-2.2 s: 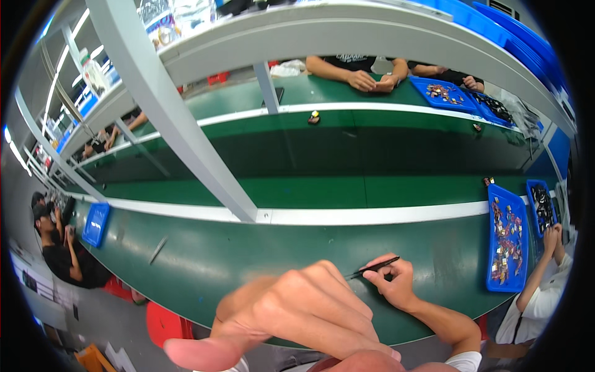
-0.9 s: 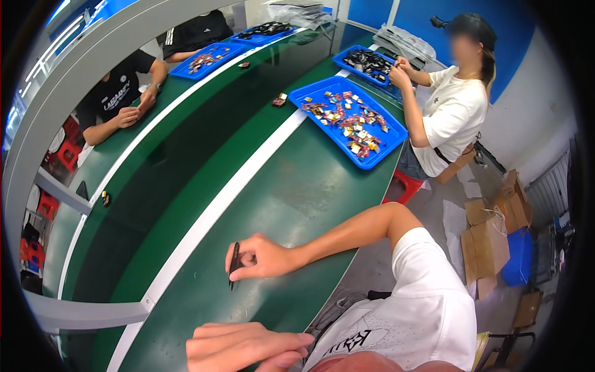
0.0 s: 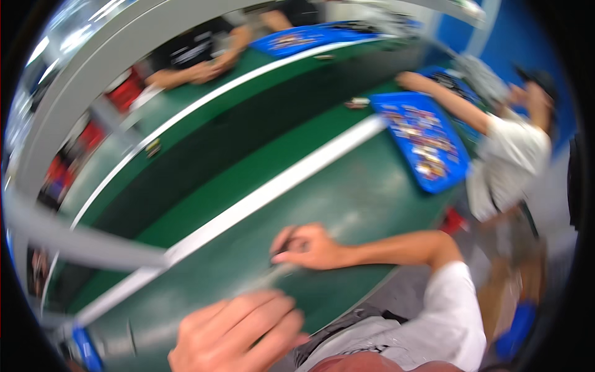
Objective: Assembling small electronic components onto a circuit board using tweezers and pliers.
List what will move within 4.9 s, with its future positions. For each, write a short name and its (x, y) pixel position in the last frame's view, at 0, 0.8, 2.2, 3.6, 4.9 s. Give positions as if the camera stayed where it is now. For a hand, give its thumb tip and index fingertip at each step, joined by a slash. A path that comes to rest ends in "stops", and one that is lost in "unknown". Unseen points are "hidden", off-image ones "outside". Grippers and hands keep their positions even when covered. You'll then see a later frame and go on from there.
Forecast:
black tweezers: (282, 246) (295, 244) stops
left hand: (298, 332)/(294, 320) (329, 327)/(307, 300) (267, 346)/(261, 341) (289, 327)/(286, 313) (303, 349)/(305, 334)
right hand: (276, 258)/(276, 249) (289, 255)/(288, 246) (294, 249)/(293, 242) stops

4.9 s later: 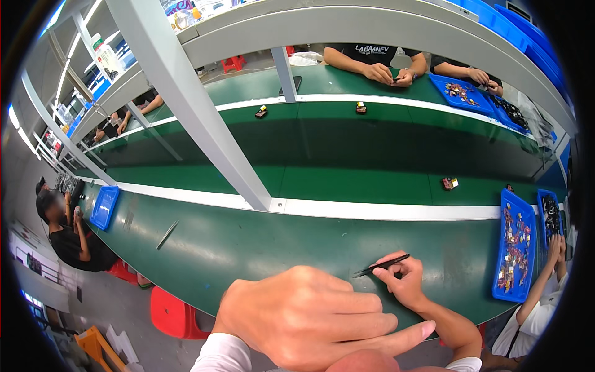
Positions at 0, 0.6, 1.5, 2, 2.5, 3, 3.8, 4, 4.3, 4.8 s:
left hand: (386, 347)/(421, 330) (364, 337)/(402, 335) (375, 345)/(438, 341) (372, 343)/(436, 344) (368, 300)/(374, 294) (385, 328)/(422, 306) (376, 342)/(431, 330) (379, 339)/(428, 328) (370, 334)/(417, 327) (372, 327)/(418, 302)

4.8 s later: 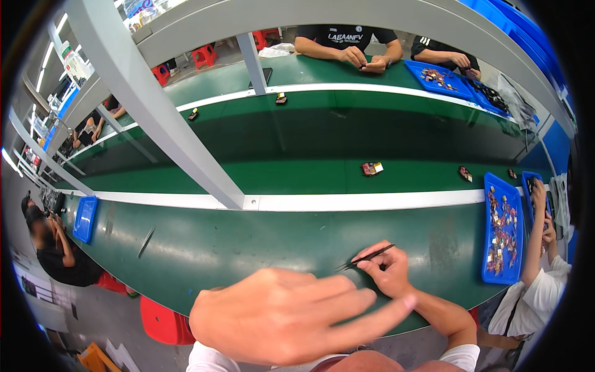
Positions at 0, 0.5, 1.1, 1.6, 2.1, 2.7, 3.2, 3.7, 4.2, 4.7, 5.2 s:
black tweezers: (370, 256) (360, 250) (357, 252) (363, 251) (367, 252) (376, 251) (374, 249) (375, 249) (373, 250) (378, 245) (377, 246)
small circuit board in black housing with yellow-edged battery: (372, 168) (372, 168) (357, 168) (352, 200) (355, 211) (355, 224) stops
left hand: (356, 326)/(403, 299) (342, 154)/(337, 153) (343, 162)/(334, 162) (336, 192)/(336, 195) (347, 204)/(346, 206) (350, 222)/(353, 215) stops
right hand: (360, 262)/(363, 256) (351, 256)/(356, 249) (348, 258)/(352, 252) (355, 257)/(358, 250) (359, 257)/(362, 250) (364, 255)/(369, 249) stops

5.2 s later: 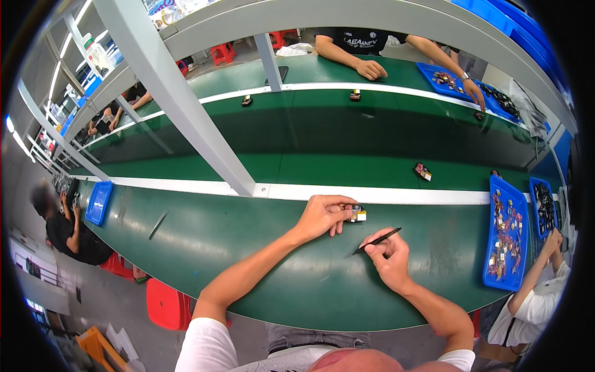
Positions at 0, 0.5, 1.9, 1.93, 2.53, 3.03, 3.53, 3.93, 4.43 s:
black tweezers: (377, 241) (371, 243) (362, 258) (362, 258) (391, 236) (397, 227) stops
small circuit board in black housing with yellow-edged battery: (354, 213) (345, 198) (363, 221) stops
left hand: (350, 212)/(355, 206) (340, 201)/(346, 187) (355, 222)/(361, 210) (358, 222)/(364, 210) (358, 230)/(365, 218) stops
right hand: (366, 247)/(370, 240) (363, 248)/(368, 241) (352, 263)/(353, 255) (352, 264)/(354, 256) (380, 239)/(387, 233) (386, 230)/(391, 225) stops

